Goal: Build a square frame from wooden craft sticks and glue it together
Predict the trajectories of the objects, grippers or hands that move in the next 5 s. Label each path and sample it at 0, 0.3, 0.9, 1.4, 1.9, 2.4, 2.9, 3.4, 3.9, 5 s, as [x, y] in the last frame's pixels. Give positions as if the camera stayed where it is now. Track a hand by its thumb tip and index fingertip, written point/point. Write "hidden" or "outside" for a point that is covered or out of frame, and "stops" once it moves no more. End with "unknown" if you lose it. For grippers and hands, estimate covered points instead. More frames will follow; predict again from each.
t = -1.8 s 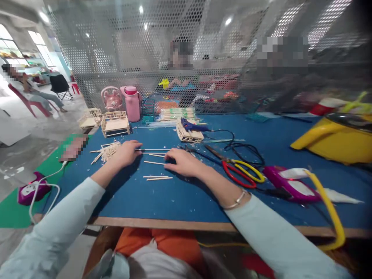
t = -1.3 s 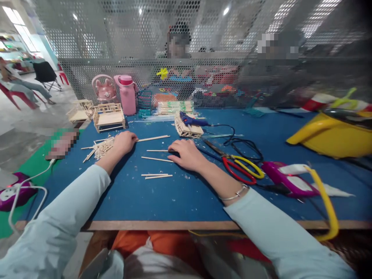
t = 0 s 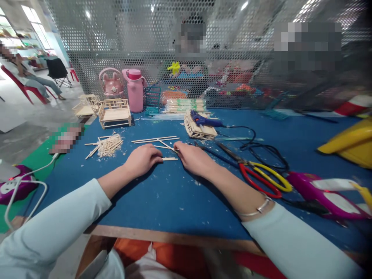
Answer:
medium wooden stick: [164, 147] [164, 147] [164, 147] [164, 147] [164, 147] [164, 147] [164, 147] [165, 150] [165, 153] [164, 158]
medium wooden stick: [166, 145] [160, 159] [161, 160] [165, 156] [166, 159] [168, 158] [168, 158] [171, 165] [167, 169] [167, 169]
short wooden stick: [167, 158] [156, 158] [148, 183] [168, 175] [168, 175] [171, 181] [172, 181] [166, 179] stops
short wooden stick: [170, 160] [157, 161] [149, 185] [171, 177] [171, 177] [174, 184] [177, 184] [172, 184] stops
left hand: [161, 157]/[162, 157] [155, 145]/[151, 138] [156, 158]/[151, 155] [152, 146]/[143, 146] [153, 159]/[152, 158] [167, 179]/[163, 181] [169, 182]/[162, 180] [154, 162]/[155, 166] [153, 159]/[152, 163] [150, 158]/[150, 159]
right hand: [180, 152]/[176, 151] [165, 174]/[162, 170] [166, 162]/[166, 161] [170, 170]/[171, 165] [203, 154]/[199, 158] [195, 160]/[193, 159] [197, 155]/[190, 150] [179, 150]/[177, 155] [188, 146]/[182, 144] [181, 156]/[180, 157]

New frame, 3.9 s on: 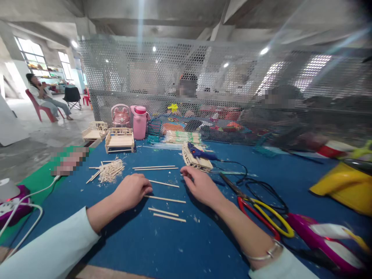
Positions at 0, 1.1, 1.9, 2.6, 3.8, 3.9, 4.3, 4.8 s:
short wooden stick: [163, 212] [163, 212] [163, 212] [166, 223] [137, 196] [138, 196] [141, 191] [141, 198]
short wooden stick: [170, 217] [170, 217] [170, 217] [168, 225] [176, 232] [180, 235] [185, 190] [181, 190]
left hand: [151, 188]/[149, 192] [148, 186]/[148, 187] [141, 178]/[141, 178] [155, 220]/[154, 225] [134, 200]/[139, 192] [135, 199]/[140, 191] [140, 195]/[143, 189] [153, 186]/[153, 185]
right hand: [185, 177]/[179, 174] [178, 187]/[177, 187] [181, 194]/[181, 197] [183, 225]/[185, 233] [195, 244]/[195, 248] [199, 241]/[198, 245] [189, 194]/[191, 201] [184, 194]/[185, 201]

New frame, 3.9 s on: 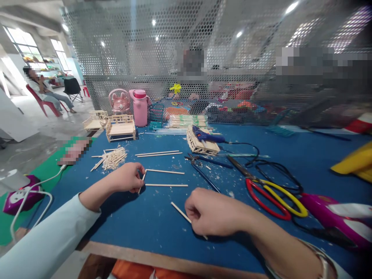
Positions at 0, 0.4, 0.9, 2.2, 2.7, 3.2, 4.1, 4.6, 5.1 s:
medium wooden stick: [166, 171] [166, 171] [169, 172] [165, 165] [163, 165] stops
medium wooden stick: [167, 185] [167, 185] [167, 185] [167, 185] [167, 185] [167, 185] [161, 182] [156, 191] [156, 190]
short wooden stick: [185, 216] [190, 174] [185, 174] [182, 176] [182, 176] [183, 177] [180, 175] stops
left hand: [139, 184]/[144, 177] [145, 181]/[147, 175] [157, 172]/[157, 171] [152, 163]/[152, 167] [150, 164]/[149, 166] [151, 163]/[150, 167] [136, 156]/[139, 156] [142, 165]/[143, 163] [148, 175]/[148, 161]
right hand: [205, 222]/[203, 226] [194, 178]/[196, 184] [189, 178]/[190, 185] [190, 182]/[190, 188] [187, 182]/[190, 188] [184, 176]/[184, 179] [175, 180]/[176, 178] [172, 190]/[176, 195] [171, 189]/[173, 194]

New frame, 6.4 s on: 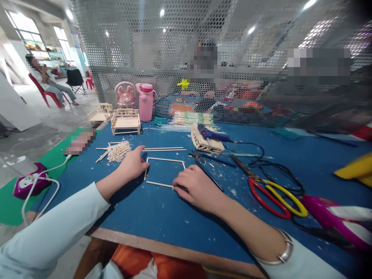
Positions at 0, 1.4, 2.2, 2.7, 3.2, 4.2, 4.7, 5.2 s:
short wooden stick: [184, 167] [184, 167] [184, 167] [184, 167] [184, 167] [184, 167] [189, 174] [188, 174]
left hand: [147, 164]/[145, 147] [147, 164]/[142, 161] [146, 183]/[140, 174] [146, 186]/[143, 168] [145, 186]/[144, 189] [145, 177]/[147, 146] [147, 181]/[149, 145] [146, 180]/[145, 144]
right hand: [175, 185]/[176, 190] [198, 191]/[197, 187] [193, 192]/[188, 170] [190, 195]/[185, 153] [190, 194]/[185, 153] [190, 194]/[185, 153] [189, 191]/[184, 152] [189, 191]/[185, 153]

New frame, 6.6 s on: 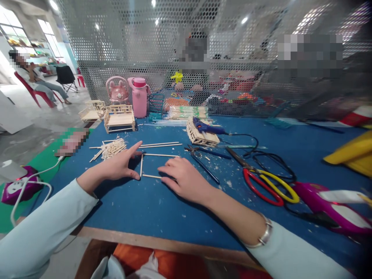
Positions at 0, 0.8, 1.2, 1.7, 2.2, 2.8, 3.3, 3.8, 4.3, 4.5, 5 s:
medium wooden stick: [155, 177] [152, 178] [152, 178] [163, 179] stops
short wooden stick: [180, 158] [180, 158] [180, 158] [180, 158] [182, 168] stops
right hand: [162, 179]/[158, 173] [157, 179]/[156, 180] [157, 179]/[155, 178] [190, 179]/[182, 153] [184, 183]/[179, 147] [184, 182]/[177, 147] [192, 159]/[193, 144] [203, 160]/[202, 149] [186, 182]/[181, 146] [185, 180]/[180, 145] [185, 180]/[178, 148]

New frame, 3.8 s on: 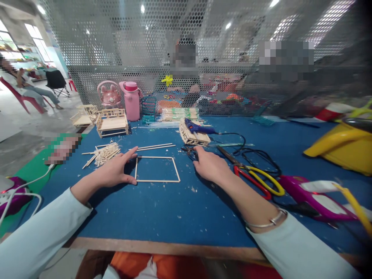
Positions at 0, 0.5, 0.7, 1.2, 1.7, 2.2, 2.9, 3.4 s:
right hand: [196, 160]/[194, 149] [180, 183]/[174, 147] [179, 181]/[173, 147] [179, 180]/[171, 150] [178, 180]/[171, 149] [175, 181]/[171, 148] [172, 182]/[168, 149] [171, 183]/[167, 150]

